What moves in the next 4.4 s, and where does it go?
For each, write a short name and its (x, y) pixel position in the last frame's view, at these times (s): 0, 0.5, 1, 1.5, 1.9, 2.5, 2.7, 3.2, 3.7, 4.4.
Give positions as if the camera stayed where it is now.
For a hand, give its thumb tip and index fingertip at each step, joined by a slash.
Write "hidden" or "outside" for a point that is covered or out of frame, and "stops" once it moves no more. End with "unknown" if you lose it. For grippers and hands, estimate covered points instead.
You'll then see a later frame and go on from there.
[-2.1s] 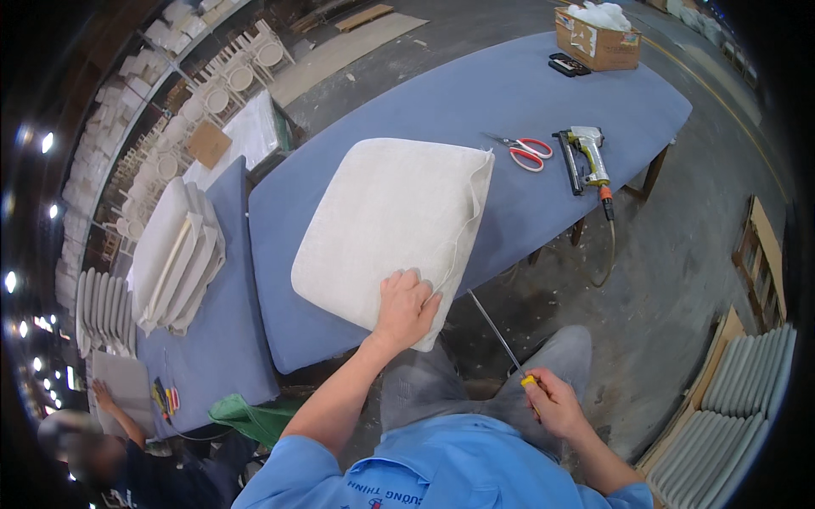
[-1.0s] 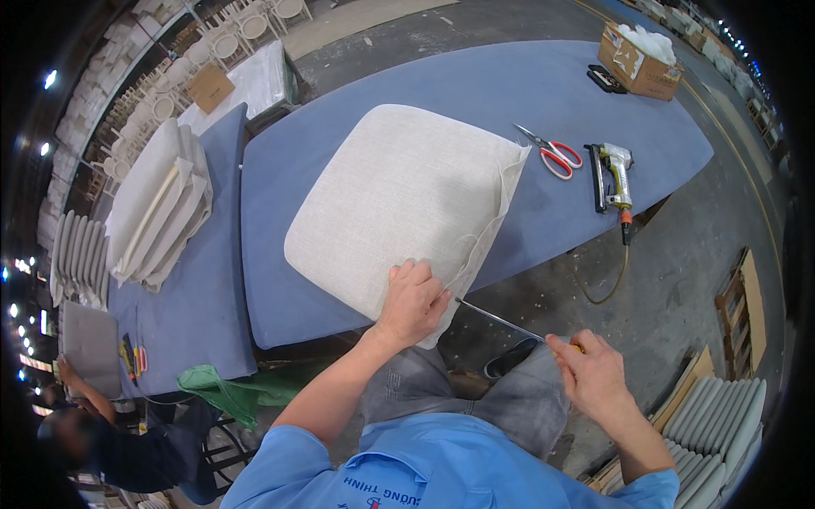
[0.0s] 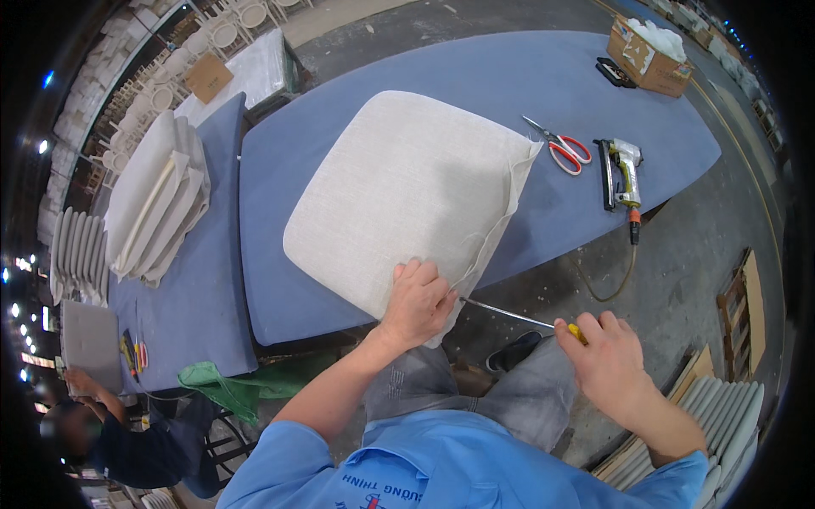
long yellow-handled screwdriver: (549, 326) (529, 323) (512, 325) (517, 330) (520, 325) (501, 336) (508, 327) (495, 367) (515, 354) (521, 337)
left hand: (453, 296)/(437, 303) (446, 288)/(430, 295) (445, 285)/(430, 291) (446, 285)/(431, 292) (445, 285)/(430, 293) (445, 285)/(429, 292) (444, 286)/(429, 293) (444, 284)/(429, 290) (445, 278)/(432, 282) (448, 284)/(434, 288)
right hand: (581, 357)/(561, 326) (552, 344)/(545, 326) (532, 344)/(527, 327) (540, 351)/(534, 332) (539, 345)/(533, 327) (511, 361)/(512, 358) (527, 346)/(526, 335) (501, 377)/(493, 382) (510, 352)/(503, 357) (538, 369)/(535, 345)

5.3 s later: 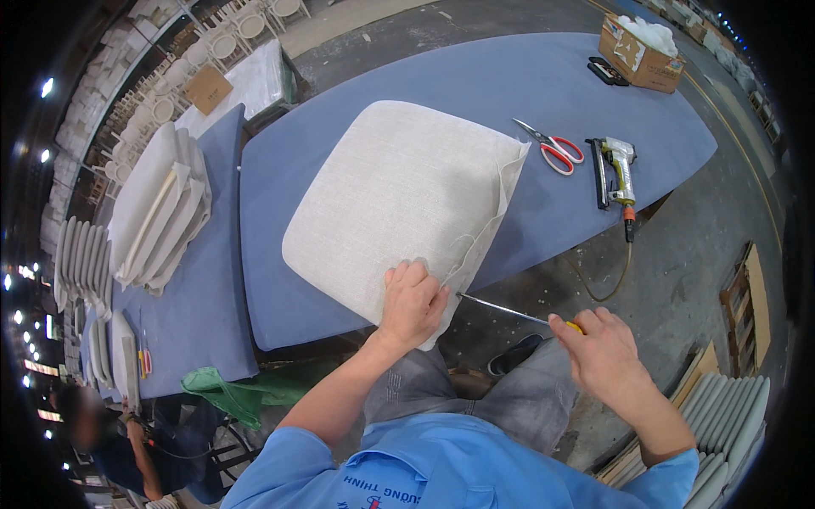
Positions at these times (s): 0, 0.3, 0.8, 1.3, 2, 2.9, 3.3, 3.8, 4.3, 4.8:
long yellow-handled screwdriver: (541, 322) (547, 321) (507, 337) (521, 324) (512, 327) (504, 324) (504, 321) (485, 362) (527, 342) (522, 330)
left hand: (446, 291)/(432, 298) (447, 294)/(434, 301) (443, 287)/(430, 295) (441, 285)/(427, 295) (442, 284)/(428, 294) (437, 285)/(422, 296) (436, 287)/(420, 297) (439, 285)/(423, 295) (451, 292)/(431, 298) (406, 270)/(386, 283)
right hand: (571, 346)/(556, 321) (573, 349)/(553, 315) (521, 357)/(513, 341) (541, 345)/(535, 328) (528, 339)/(515, 333) (519, 336)/(509, 329) (517, 329)/(519, 324) (496, 364)/(484, 377) (534, 335)/(520, 337) (516, 327)/(508, 328)

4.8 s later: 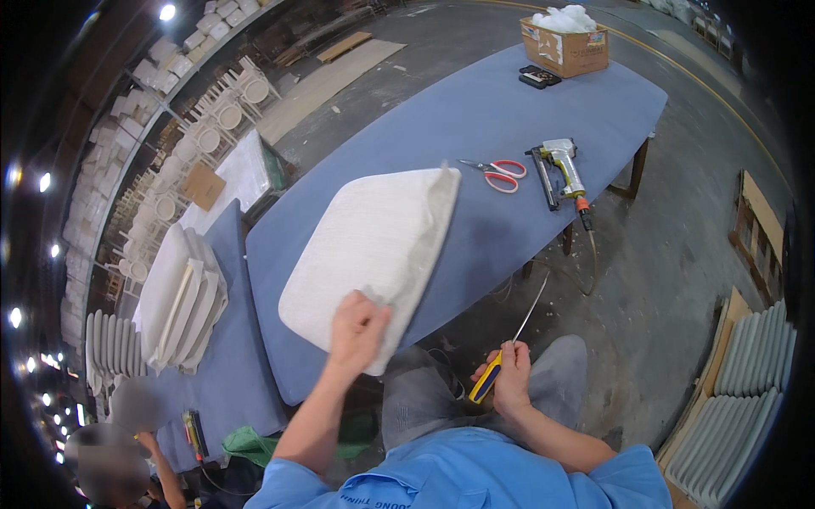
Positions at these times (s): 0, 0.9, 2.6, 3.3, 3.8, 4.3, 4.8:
light grey fabric seat cushion: (369, 258) (287, 225) (289, 270) (290, 263) (294, 254) (289, 257) (284, 259)
long yellow-handled screwdriver: (512, 342) (447, 202) stops
left hand: (387, 312)/(374, 326) (241, 239)/(250, 247) (213, 290)/(223, 305) (226, 295)/(227, 296) (252, 310)/(222, 284) (247, 319)/(226, 297) (237, 327)/(211, 298)
right hand: (507, 341)/(500, 344) (346, 252)/(338, 215) (238, 288)/(245, 268) (223, 272)/(225, 258) (224, 285)/(242, 271) (232, 301)/(243, 268) (248, 327)/(254, 284)

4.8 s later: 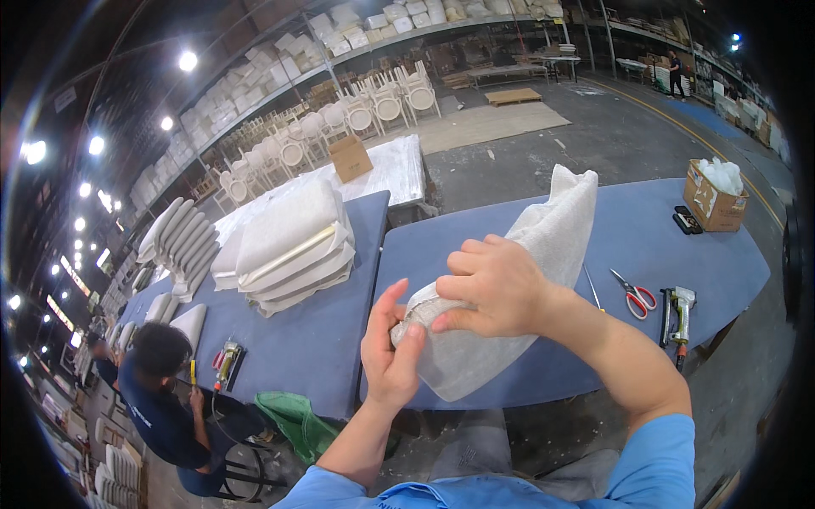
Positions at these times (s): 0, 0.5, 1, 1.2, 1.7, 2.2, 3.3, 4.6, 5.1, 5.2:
light grey fabric seat cushion: (506, 295) (514, 299) (515, 303) (511, 306) (553, 311) (514, 308) (518, 336) (507, 338) stops
long yellow-handled screwdriver: (599, 304) (599, 304) (599, 304) (599, 304) (599, 304) (599, 304) (593, 444) (598, 429) (605, 421) (606, 420)
left hand: (416, 327)/(399, 285) (435, 333)/(404, 272) (453, 315)/(428, 269) (457, 323)/(444, 300) (491, 322)/(498, 339) (530, 361)/(516, 372) (529, 390)/(512, 391) (535, 393)/(519, 395) stops
right hand: (437, 334)/(461, 300) (442, 330)/(470, 306) (432, 267)/(445, 272) (556, 253)/(561, 221) (598, 301)/(601, 273) (534, 320)/(523, 320) (584, 475)/(587, 457) (613, 455)/(613, 436) (622, 447)/(620, 427) (623, 446)/(622, 424)

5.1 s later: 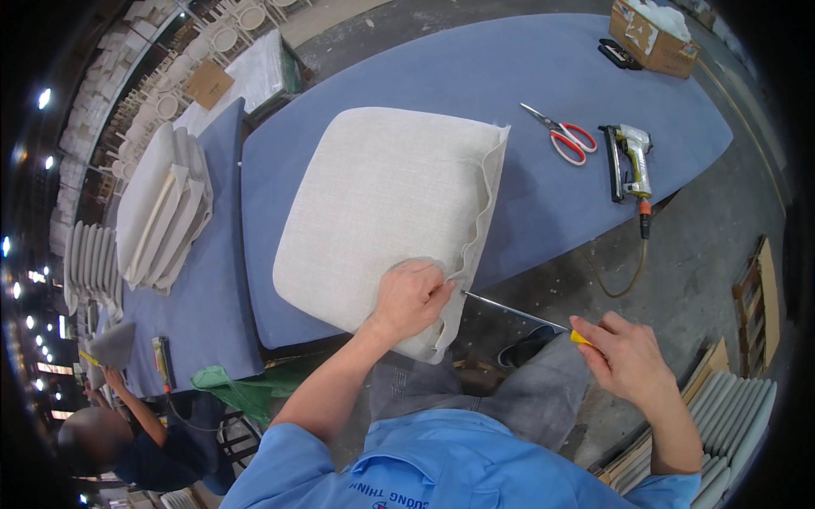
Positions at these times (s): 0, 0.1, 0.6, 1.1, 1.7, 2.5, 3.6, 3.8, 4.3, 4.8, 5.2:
long yellow-handled screwdriver: (554, 324) (555, 324) (556, 314) (531, 308) (538, 318) (520, 320) (524, 310) (514, 321) (521, 317) (529, 344) (516, 343)
left hand: (453, 284)/(431, 291) (452, 283)/(432, 290) (454, 283)/(434, 289) (448, 281)/(426, 289) (448, 286)/(429, 293) (447, 285)/(428, 294) (442, 288)/(423, 296) (444, 287)/(426, 294) (445, 288)/(425, 296) (456, 266)/(432, 275) (408, 281)/(394, 289)
right hand: (586, 351)/(578, 323) (587, 351)/(580, 321) (591, 340)/(575, 308) (563, 324)/(556, 305) (565, 333)/(557, 315) (543, 328)/(529, 327) (550, 319)/(540, 306) (532, 338)/(525, 337) (531, 325)/(522, 344) (533, 364)/(527, 367) (527, 376)/(529, 358)

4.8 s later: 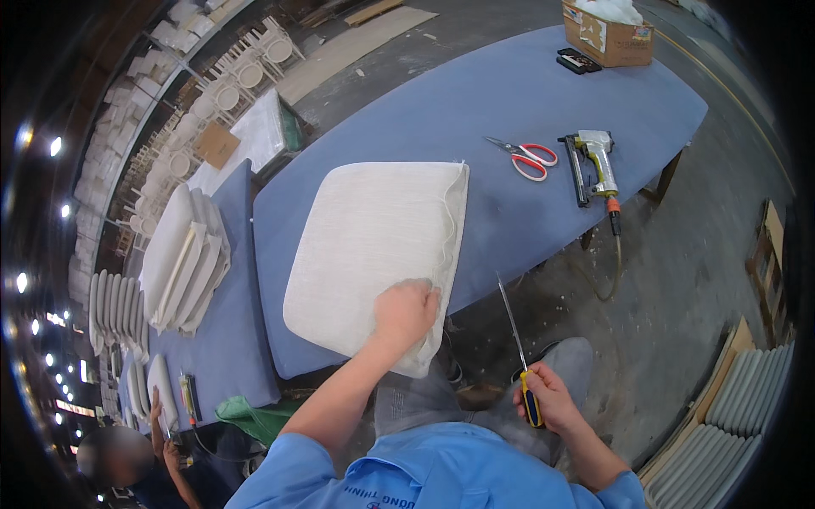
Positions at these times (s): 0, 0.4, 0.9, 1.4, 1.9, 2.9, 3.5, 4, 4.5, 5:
long yellow-handled screwdriver: (521, 356) (509, 357) (512, 358) (521, 341) (524, 327) (507, 350) (517, 332) (504, 346) (511, 332) (513, 329)
left hand: (441, 292)/(420, 302) (398, 308)/(388, 317) (428, 316)/(415, 319) stops
right hand: (525, 374)/(521, 379) (522, 388)/(524, 370) (536, 379)/(533, 356) (553, 361)/(542, 338) (568, 354)/(543, 325) (529, 364)/(516, 356) (546, 346)/(534, 329) (524, 354)/(510, 354) (535, 346)/(525, 332) (539, 342)/(528, 327)

